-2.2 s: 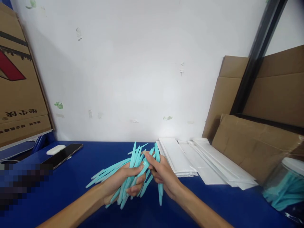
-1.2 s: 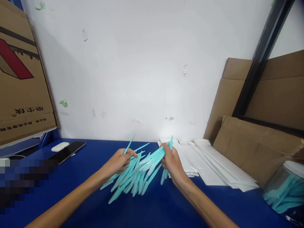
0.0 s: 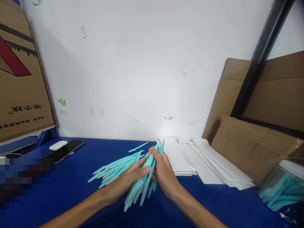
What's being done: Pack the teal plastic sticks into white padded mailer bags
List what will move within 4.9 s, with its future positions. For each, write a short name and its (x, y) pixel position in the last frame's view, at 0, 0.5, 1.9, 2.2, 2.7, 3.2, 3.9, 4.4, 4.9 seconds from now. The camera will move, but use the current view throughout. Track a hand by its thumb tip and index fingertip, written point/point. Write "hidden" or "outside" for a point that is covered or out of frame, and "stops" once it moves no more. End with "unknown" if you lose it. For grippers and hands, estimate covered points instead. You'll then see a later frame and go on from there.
bunch of teal plastic sticks: (146, 174) (146, 176) (152, 187) (152, 184) (152, 183) (153, 183) (118, 143) (118, 147) (112, 142)
white padded mailer bag: (220, 162) (220, 162) (220, 162) (220, 162) (220, 162) (220, 162) (182, 150) (169, 166) (161, 167)
left hand: (150, 165)/(154, 158) (157, 176)/(151, 186) (170, 195)/(159, 197) (168, 195)/(160, 195) unknown
right hand: (152, 147)/(149, 155) (149, 151)/(148, 160) (148, 162)/(140, 176) (146, 161)/(138, 162) (190, 121)/(184, 125) (200, 145)/(205, 144) (160, 148)/(161, 133) (144, 171)/(139, 153) (141, 172)/(139, 154)

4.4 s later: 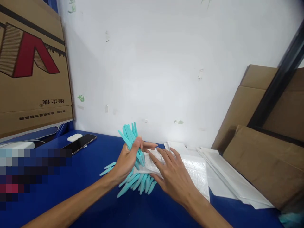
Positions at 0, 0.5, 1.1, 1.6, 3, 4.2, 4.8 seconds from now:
bunch of teal plastic sticks: (133, 145) (127, 140) (128, 140) (135, 139) (136, 143) (167, 128) hidden
white padded mailer bag: (180, 171) (172, 171) (171, 172) (172, 173) (170, 170) (181, 148) (170, 166)
left hand: (144, 136)/(142, 151) (132, 131)/(136, 144) (133, 132)/(136, 142) (142, 136)/(144, 141) (148, 142)/(150, 143) (134, 144)/(145, 149) (173, 201)/(172, 170)
right hand: (153, 172)/(150, 153) (151, 173)/(150, 154) (151, 173)/(149, 155) (154, 169)/(153, 153) (159, 164)/(159, 153) (182, 150)/(188, 139) (169, 165)/(180, 150)

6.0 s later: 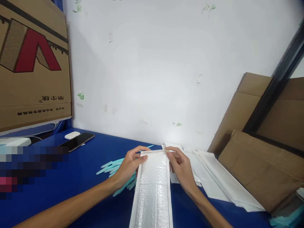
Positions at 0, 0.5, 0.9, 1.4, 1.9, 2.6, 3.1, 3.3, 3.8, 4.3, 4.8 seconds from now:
white padded mailer bag: (153, 193) (152, 197) (153, 199) (224, 191) (190, 162) (184, 164) stops
bunch of teal plastic sticks: hidden hidden hidden hidden hidden hidden (119, 170) (119, 170) (120, 168) (125, 160) (130, 134)
left hand: (150, 155)/(150, 152) (149, 156)/(151, 155) (154, 162)/(154, 161) (151, 161)/(156, 161) (151, 164)/(155, 169) (136, 149)/(137, 152) (137, 165)/(127, 156) (141, 164)/(130, 157) (136, 170)/(130, 163) (133, 161)/(131, 159) (133, 143)/(132, 142)
right hand: (167, 152)/(165, 149) (169, 155)/(165, 163) (167, 168)/(162, 163) (235, 148)/(224, 150) (175, 132)/(176, 131) (179, 137)/(179, 138) (148, 177)/(146, 174) (148, 178)/(146, 178) (149, 178)/(146, 180) (150, 176)/(147, 178) (152, 173)/(148, 174)

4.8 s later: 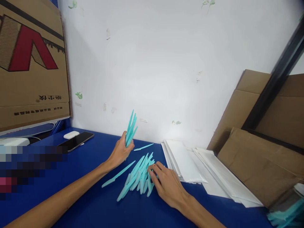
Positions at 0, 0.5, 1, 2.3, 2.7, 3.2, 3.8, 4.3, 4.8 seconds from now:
bunch of teal plastic sticks: (129, 133) (130, 136) (125, 141) (126, 143) (127, 143) (129, 143) (124, 144) (139, 162) (139, 160)
left hand: (132, 142)/(131, 141) (133, 144)/(132, 142) (132, 144)/(133, 143) (134, 144)/(135, 141) (133, 145)/(132, 147) (134, 149)/(132, 152) (139, 142)/(132, 146) (153, 159)/(152, 167) (151, 153)/(152, 166)
right hand: (152, 172)/(147, 172) (135, 145)/(144, 125) (126, 123)/(123, 127) (124, 125)/(116, 130) (123, 129)/(120, 131) (126, 126)/(124, 127) (129, 128)/(128, 136) (148, 147)/(147, 157) (151, 148)/(150, 158)

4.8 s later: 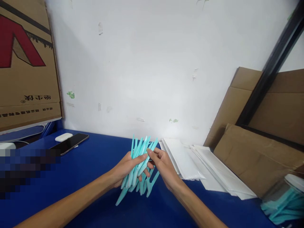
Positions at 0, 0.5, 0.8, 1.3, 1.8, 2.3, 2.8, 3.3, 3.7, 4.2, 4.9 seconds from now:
bunch of teal plastic sticks: (137, 160) (136, 160) (132, 159) (138, 163) (138, 164) (139, 164) (139, 162) (136, 162) (144, 163) (146, 163) (149, 161)
left hand: (150, 153)/(151, 166) (148, 151)/(150, 155) (145, 148)/(148, 154) (150, 156)/(145, 171) (149, 159)/(148, 172) (148, 161)/(150, 172) (148, 155)/(152, 166) (149, 155)/(154, 161) (147, 165)/(138, 174) (149, 160)/(144, 175) (150, 155)/(150, 171)
right hand: (149, 147)/(149, 158) (149, 149)/(145, 153) (165, 140)/(161, 143) (147, 150)/(149, 157) (149, 148)/(152, 157) (148, 149)/(152, 160) (154, 146)/(156, 155) (167, 139)/(161, 148) (146, 151)/(149, 163) (149, 149)/(154, 160) (154, 145)/(153, 155)

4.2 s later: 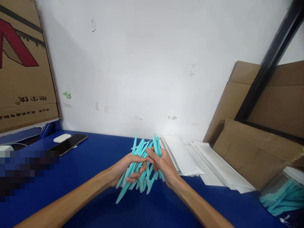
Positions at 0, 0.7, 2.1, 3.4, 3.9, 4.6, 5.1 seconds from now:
bunch of teal plastic sticks: (145, 161) (148, 159) (170, 147) (171, 173) (171, 175) (163, 165) (128, 146)
left hand: (148, 158)/(143, 173) (148, 153)/(148, 169) (133, 148)/(129, 148) (184, 180)/(179, 185) (189, 191)/(182, 185) (173, 153)/(173, 177) (136, 126)/(130, 137)
right hand: (147, 147)/(153, 158) (153, 142)/(152, 152) (165, 139)/(162, 143) (158, 186)/(157, 179) (156, 187)/(157, 176) (155, 185)/(153, 171) (208, 139)/(210, 141)

